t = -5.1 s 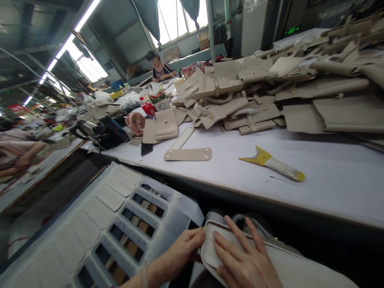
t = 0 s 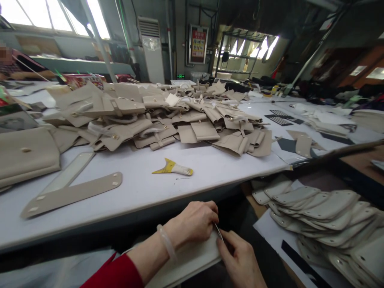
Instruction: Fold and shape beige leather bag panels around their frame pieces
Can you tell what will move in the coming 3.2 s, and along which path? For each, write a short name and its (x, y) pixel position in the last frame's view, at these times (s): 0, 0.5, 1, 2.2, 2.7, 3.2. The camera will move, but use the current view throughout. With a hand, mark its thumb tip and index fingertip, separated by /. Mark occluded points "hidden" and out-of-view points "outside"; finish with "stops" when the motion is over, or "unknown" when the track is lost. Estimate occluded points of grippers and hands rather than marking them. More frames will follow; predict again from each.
beige leather bag with white base panel: (177, 260) (179, 253) (181, 254) (172, 255) (165, 260) (164, 267)
left hand: (209, 224)/(219, 227) (209, 223)/(217, 225) (210, 225)/(219, 227) (160, 243)/(180, 219) unknown
right hand: (217, 237)/(214, 244) (216, 231)/(218, 249) (220, 227)/(220, 247) (204, 228)/(201, 231) (210, 230)/(201, 223) (191, 229)/(185, 223)

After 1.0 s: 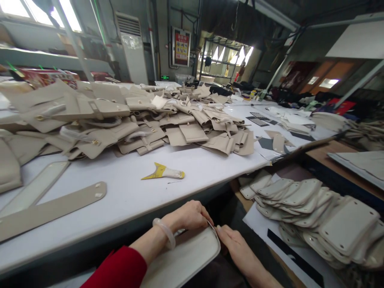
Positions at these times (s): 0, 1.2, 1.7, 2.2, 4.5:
beige leather bag with white base panel: (179, 260) (170, 263) (162, 270) (163, 277) (171, 267)
left hand: (206, 226)/(214, 226) (156, 253)/(175, 225) unknown
right hand: (216, 226)/(216, 246) (200, 230)/(197, 233) (206, 231)/(197, 226) (188, 233)/(181, 228) (169, 222)/(173, 228)

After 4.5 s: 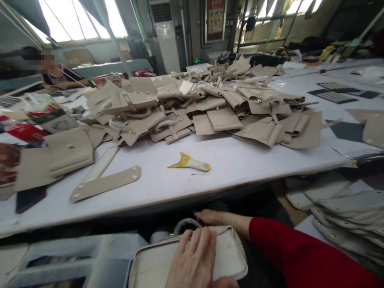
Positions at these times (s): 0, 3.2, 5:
beige leather bag with white base panel: (189, 260) (186, 269) (184, 263)
right hand: (192, 212)/(196, 219) (199, 241)/(189, 230) (222, 244)/(210, 245)

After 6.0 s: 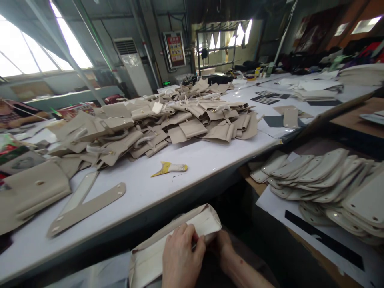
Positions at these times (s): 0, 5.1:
beige leather bag with white base panel: (174, 245) (185, 225)
left hand: (196, 237)/(197, 246) (224, 198)/(218, 230)

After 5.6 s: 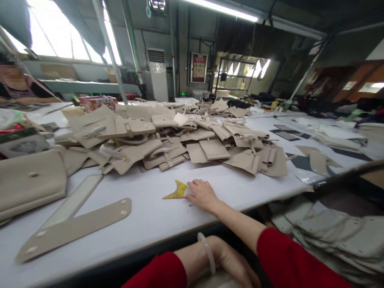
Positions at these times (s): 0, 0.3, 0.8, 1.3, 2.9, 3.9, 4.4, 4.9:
beige leather bag with white base panel: (213, 280) outside outside outside outside outside outside outside
yellow forked scraper tool with taped handle: (184, 191) (219, 198) outside outside outside hidden hidden hidden
left hand: outside outside outside outside/(262, 285) (244, 274)/(238, 286) (236, 272)/outside (239, 277)/outside (234, 277)/outside
right hand: (188, 196)/(189, 189) (220, 206)/(214, 198) outside outside outside unknown

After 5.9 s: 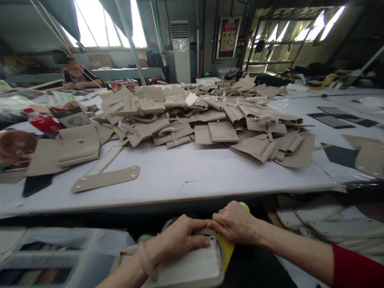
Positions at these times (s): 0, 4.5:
yellow forked scraper tool with taped handle: (230, 238) (127, 232)
right hand: (209, 223)/(222, 227) (99, 254)/(125, 240)

